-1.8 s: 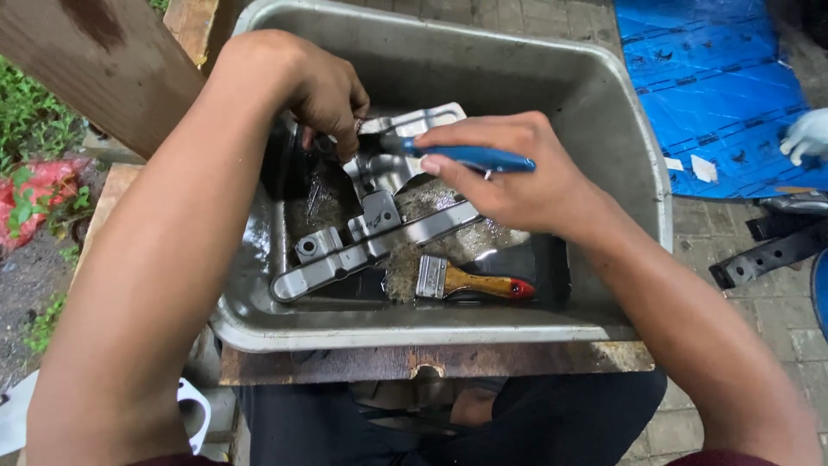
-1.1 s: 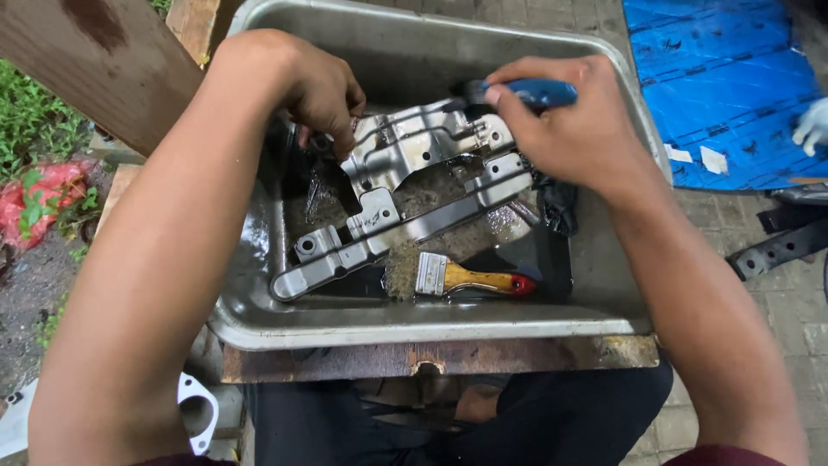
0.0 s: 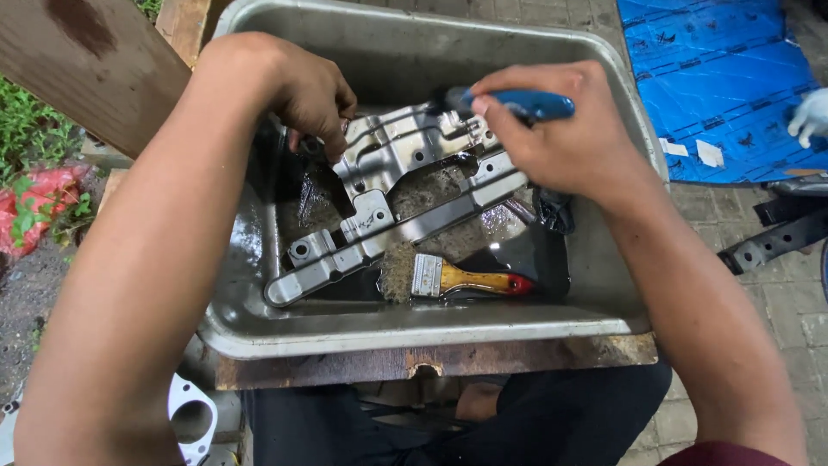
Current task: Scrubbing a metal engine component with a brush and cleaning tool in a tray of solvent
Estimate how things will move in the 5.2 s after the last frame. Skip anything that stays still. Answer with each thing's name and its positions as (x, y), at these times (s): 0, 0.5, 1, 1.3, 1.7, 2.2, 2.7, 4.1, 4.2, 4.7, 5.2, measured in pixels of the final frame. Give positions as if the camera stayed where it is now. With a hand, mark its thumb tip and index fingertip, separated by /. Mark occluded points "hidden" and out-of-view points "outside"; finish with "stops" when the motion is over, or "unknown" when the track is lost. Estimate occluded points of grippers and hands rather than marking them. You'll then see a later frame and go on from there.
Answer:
blue-handled brush: (501, 102) (488, 118) (500, 104) (497, 105) (494, 113) (507, 110) (461, 145) (518, 95) (525, 96) (534, 101) (512, 222)
right hand: (476, 103)/(473, 94) (463, 124)/(454, 119) (475, 108)/(472, 93) (476, 109)/(474, 97) (467, 115)/(463, 98) (485, 106)/(483, 95) (439, 161)/(429, 139) (493, 97)/(486, 106) (493, 94)/(487, 93) (512, 94)/(512, 110) (487, 234)/(525, 241)

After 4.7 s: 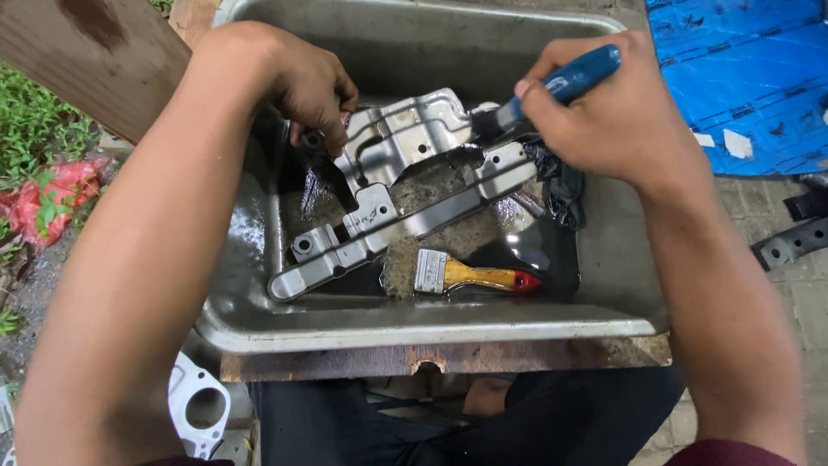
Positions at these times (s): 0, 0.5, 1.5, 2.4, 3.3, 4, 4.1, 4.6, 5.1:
blue-handled brush: (543, 91) (519, 218) (435, 194) (439, 181) (466, 123) (446, 153) (427, 188) (405, 193) (387, 183)
left hand: (336, 154)/(326, 133) (337, 151)/(323, 138) (335, 159)/(326, 141) (336, 157)/(327, 139) (338, 157)/(326, 136) (342, 119)/(344, 143) (336, 121)/(339, 139) (349, 121)/(346, 136) (344, 121)/(340, 140)
right hand: (519, 84)/(519, 101) (493, 231)/(532, 238) (422, 215)/(403, 201) (423, 200)/(404, 187) (432, 128)/(428, 112) (425, 169)/(418, 149) (405, 205)/(392, 187) (382, 209)/(367, 197) (372, 203)/(356, 185)

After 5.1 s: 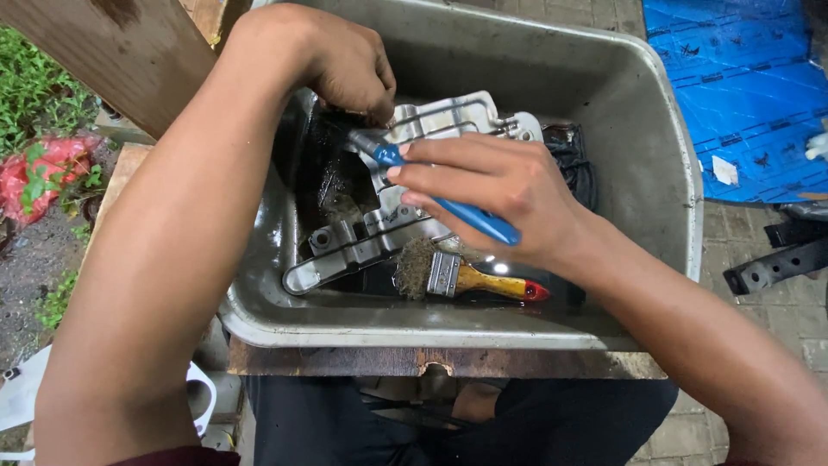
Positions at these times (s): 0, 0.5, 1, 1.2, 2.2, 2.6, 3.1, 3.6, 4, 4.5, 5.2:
blue-handled brush: (424, 181) (429, 213) (434, 230) (443, 215) (415, 246) (422, 239) (483, 212) (519, 239) (493, 189) (518, 163) (527, 148)
right hand: (406, 200)/(393, 181) (406, 230)/(389, 215) (413, 252)/(392, 235) (414, 226)/(397, 219) (402, 270)/(386, 262) (402, 262)/(386, 245) (446, 230)/(439, 231) (499, 258)/(549, 241) (469, 191)/(475, 206) (485, 172)/(502, 187) (502, 154)/(522, 177)

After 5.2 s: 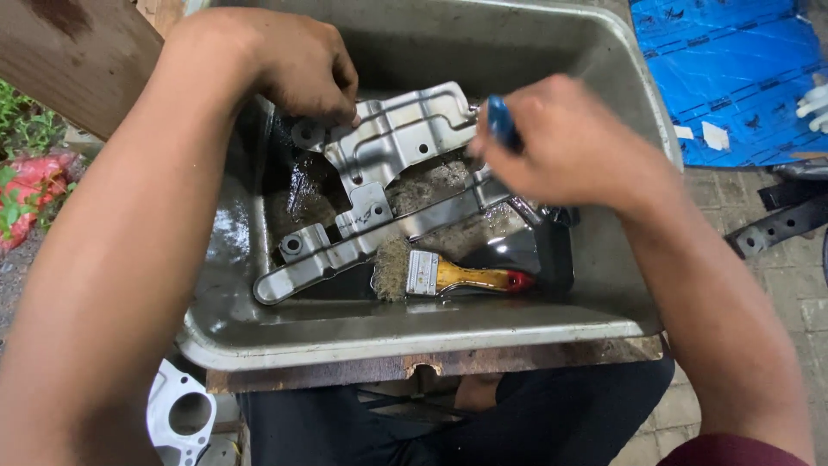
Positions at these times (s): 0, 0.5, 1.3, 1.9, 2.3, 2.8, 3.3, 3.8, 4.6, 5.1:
blue-handled brush: (499, 133) (500, 140) (520, 117) (530, 107) (531, 102) (523, 115) (517, 122) (526, 116) (546, 93) (564, 71)
right hand: (473, 142)/(497, 165) (471, 141)/(468, 149) (483, 121)/(490, 136) (503, 102)/(511, 120) (508, 93)/(547, 120) (495, 109)/(505, 121) (494, 128)/(500, 143) (485, 126)/(494, 145) (504, 88)/(513, 100) (537, 58)/(555, 79)

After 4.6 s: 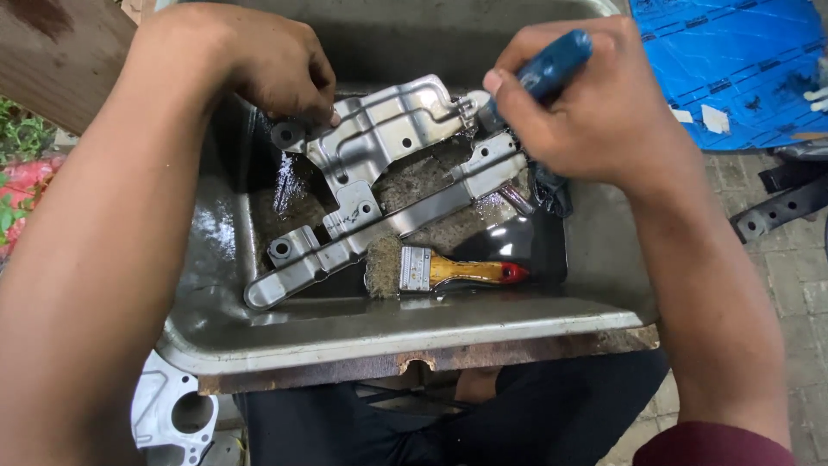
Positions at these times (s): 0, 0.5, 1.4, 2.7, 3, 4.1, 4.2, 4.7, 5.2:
blue-handled brush: (530, 82) (549, 58) (541, 60) (536, 75) (535, 75) (546, 69) (535, 60) (545, 54) (517, 80)
right hand: (486, 78)/(497, 90) (521, 45)/(541, 67) (512, 32)/(528, 51) (490, 68)/(500, 88) (495, 60)/(507, 76) (507, 59)/(521, 82) (495, 35)/(516, 64) (502, 29)/(519, 47) (480, 61)/(497, 78)

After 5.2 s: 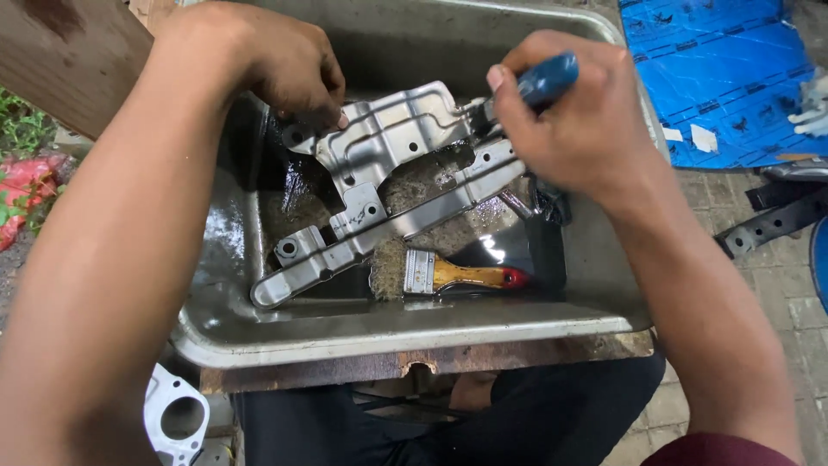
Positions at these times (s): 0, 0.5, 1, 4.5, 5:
blue-handled brush: (525, 92) (509, 107) (554, 79) (332, 220) (335, 216)
stamped metal engine baffle plate: (384, 168) (384, 167) (389, 160) (397, 85) hidden
left hand: (337, 124)/(314, 134) (333, 125)/(320, 136) (343, 105)/(339, 123) (351, 62)/(325, 76) unknown
right hand: (491, 73)/(506, 89) (473, 96)/(489, 112) (513, 57)/(532, 78) (344, 254)/(322, 225) (337, 243)/(313, 211)

